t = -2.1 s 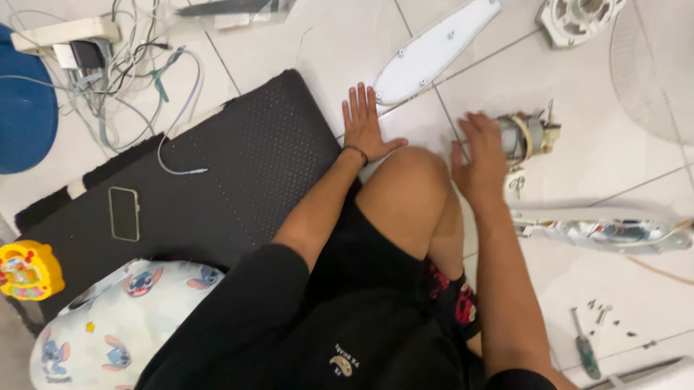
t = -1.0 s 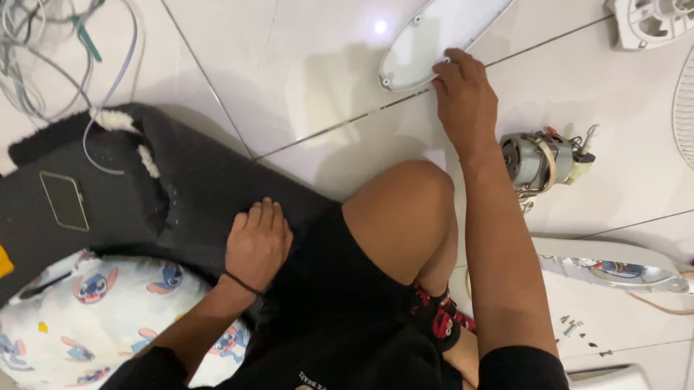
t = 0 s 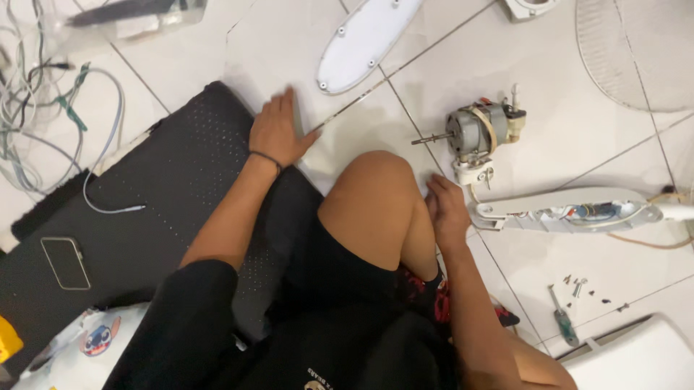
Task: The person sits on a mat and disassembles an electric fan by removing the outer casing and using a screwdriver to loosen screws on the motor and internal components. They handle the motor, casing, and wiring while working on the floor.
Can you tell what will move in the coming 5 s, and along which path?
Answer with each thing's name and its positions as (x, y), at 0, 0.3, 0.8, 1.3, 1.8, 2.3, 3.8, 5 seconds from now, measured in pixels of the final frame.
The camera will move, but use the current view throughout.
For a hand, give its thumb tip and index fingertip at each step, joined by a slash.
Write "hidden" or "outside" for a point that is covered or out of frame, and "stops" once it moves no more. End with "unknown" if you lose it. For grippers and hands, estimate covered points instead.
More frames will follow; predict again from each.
white oblong cover plate: (369, 37) (369, 37) (367, 29) (296, 13) (358, 58) (402, 66) (359, 27) (359, 27)
left hand: (317, 133)/(286, 87) (321, 91)/(290, 33) (351, 94)/(307, 37) (294, 83)/(234, 37) (331, 120)/(297, 72) (364, 121)/(346, 69) (451, 78)/(454, 7) outside
right hand: (431, 198)/(429, 183) (425, 194)/(426, 180) (421, 194)/(422, 181) (420, 194)/(421, 180) (418, 192)/(419, 176) (418, 192)/(418, 177) (537, 143)/(583, 128) (592, 66)/(663, 37)

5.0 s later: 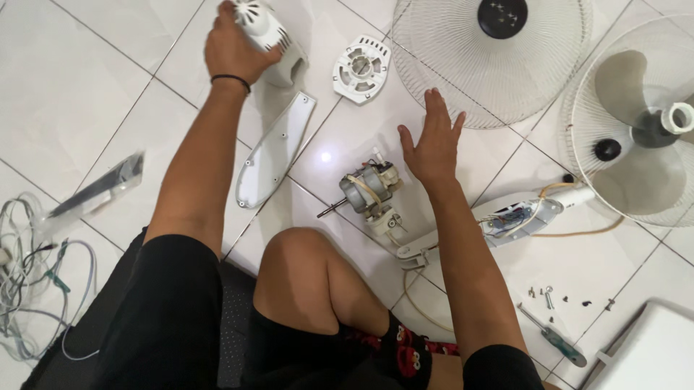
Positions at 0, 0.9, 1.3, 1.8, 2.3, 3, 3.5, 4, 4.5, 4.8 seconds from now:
white vented motor housing: (269, 39) (230, 67) (226, 87) (250, 101) stops
white fan neck casing with wiring: (501, 221) (501, 221) (501, 221) (501, 221) (453, 234) (467, 236) (467, 234) (464, 238) (466, 236) (473, 229)
grey metal fan motor: (369, 188) (369, 188) (369, 188) (369, 188) (369, 188) (369, 188) (369, 188) (346, 209) (351, 214) (342, 206)
left hand: (279, 50)/(231, 5) (237, 84)/(197, 42) (230, 106)/(188, 71) (363, 272)/(348, 254) (387, 271)/(371, 255) (393, 278)/(382, 259) (394, 276)/(382, 256) (395, 279)/(384, 257) (401, 294)/(400, 259) (419, 291)/(427, 254)
right hand: (402, 130)/(430, 92) (506, 231)/(549, 221) (535, 310)/(583, 310) (510, 325)/(529, 315) (481, 319)/(486, 303) (451, 295)/(449, 271) (450, 283)/(446, 264) (478, 283)/(477, 274) (456, 267)/(447, 257) (453, 264)/(444, 255)

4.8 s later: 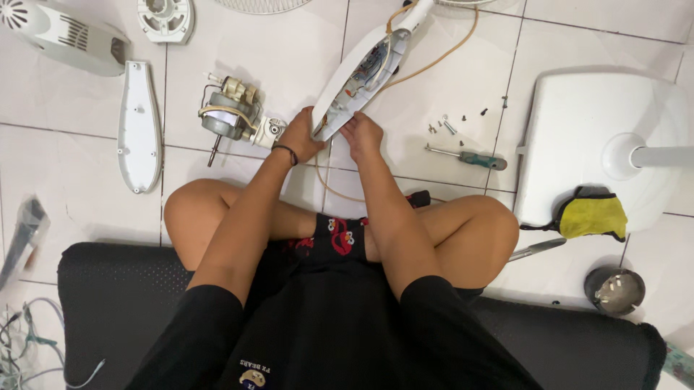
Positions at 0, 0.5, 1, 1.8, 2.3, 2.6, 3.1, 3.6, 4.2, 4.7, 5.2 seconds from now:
white fan neck casing with wiring: (363, 74) (377, 91) (373, 74) (370, 84) (370, 84) (370, 84) (370, 84) (370, 84) (370, 84) (334, 99) (340, 100)
green-handled screwdriver: (470, 158) (470, 158) (470, 158) (470, 158) (470, 158) (470, 158) (470, 158) (470, 158) (470, 158) (470, 158) (447, 164)
left hand: (325, 145)/(316, 108) (324, 130)/(325, 108) (324, 136)/(321, 100) (320, 126)/(313, 106) (268, 151)/(281, 150) (229, 176)/(237, 176) (100, 166)/(96, 167) (105, 151)/(108, 150) (158, 179)/(162, 188) (298, 170)/(289, 145) (303, 168)/(285, 133)
right hand: (358, 113)/(351, 112) (362, 108)/(354, 103) (366, 113)/(352, 109) (362, 125)/(353, 115) (277, 157)/(266, 147) (223, 184)/(210, 169) (283, 179)/(279, 170) (325, 196)/(325, 187) (455, 159)/(460, 152) (466, 169)/(469, 157) (460, 173)/(457, 169)

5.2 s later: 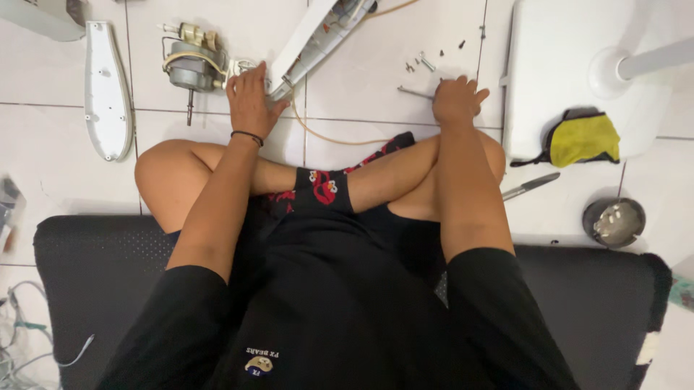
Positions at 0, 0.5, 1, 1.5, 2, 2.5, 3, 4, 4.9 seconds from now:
white fan neck casing with wiring: (317, 38) (327, 36) (330, 42) (331, 38) (331, 38) (331, 38) (340, 29) (332, 35) (329, 35)
green-handled screwdriver: (432, 97) (412, 89) (407, 69) (397, 84) (514, 31) (475, 31) (458, 23) (353, 33) (347, 43)
left hand: (286, 106)/(262, 64) (281, 107)/(268, 76) (277, 113)/(262, 79) (338, 72)/(337, 54) (393, 80)/(390, 73) (411, 77)/(408, 61) (311, 83)/(287, 36) (324, 77)/(295, 20) (322, 76)/(296, 15)
right hand: (447, 100)/(443, 97) (413, 100)/(413, 85) (413, 85)/(407, 60) (413, 96)/(395, 78) (506, 46)/(514, 26) (476, 46)/(481, 25) (456, 45)/(474, 16) (346, 32)/(367, 21) (343, 42)/(357, 33)

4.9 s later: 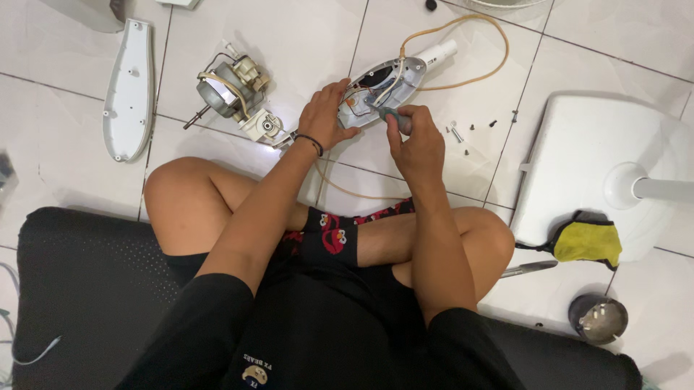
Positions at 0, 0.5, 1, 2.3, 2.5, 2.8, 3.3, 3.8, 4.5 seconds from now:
green-handled screwdriver: (390, 115) (388, 111) (388, 111) (390, 110) (390, 110) (389, 109) (387, 110) (382, 111) (381, 104)
right hand: (388, 116)/(403, 112) (383, 113)/(398, 108) (384, 115)/(397, 109) (386, 112)/(403, 106) (384, 112)/(403, 106) (382, 111)/(404, 107) (377, 107)/(405, 117) (371, 112)/(394, 121) (375, 104)/(402, 98)

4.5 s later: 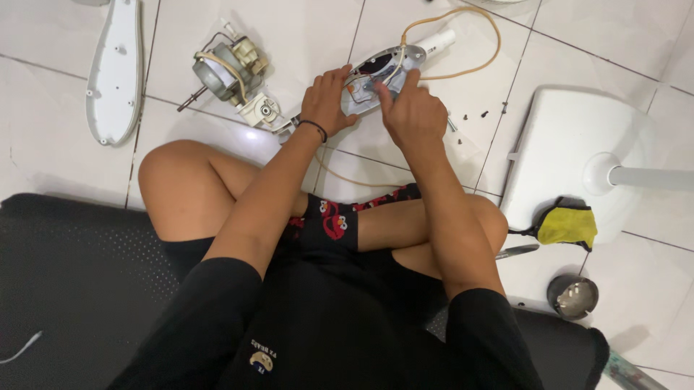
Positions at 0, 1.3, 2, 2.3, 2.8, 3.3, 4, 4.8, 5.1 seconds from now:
white fan neck casing with wiring: (367, 82) (368, 74) (380, 79) (377, 71) (374, 78) (389, 92) (389, 92) (389, 92) (381, 97)
green-handled screwdriver: (385, 90) (383, 92) (388, 95) (388, 85) (383, 87) hidden hidden hidden (401, 97)
left hand: (355, 119)/(347, 65) (352, 116)/(344, 60) (355, 115)/(344, 63) (353, 105)/(343, 54) (354, 115)/(338, 61) (344, 117)/(326, 63) (270, 127)/(225, 97) (354, 112)/(336, 60) (344, 124)/(339, 88)
right hand: (379, 90)/(406, 84) (381, 100)/(393, 83) (379, 91)/(393, 87) (379, 84)/(393, 84) (378, 90)/(390, 87) (381, 80)/(399, 70) (410, 67)/(426, 56) (394, 85)/(414, 81) (403, 109)/(398, 99)

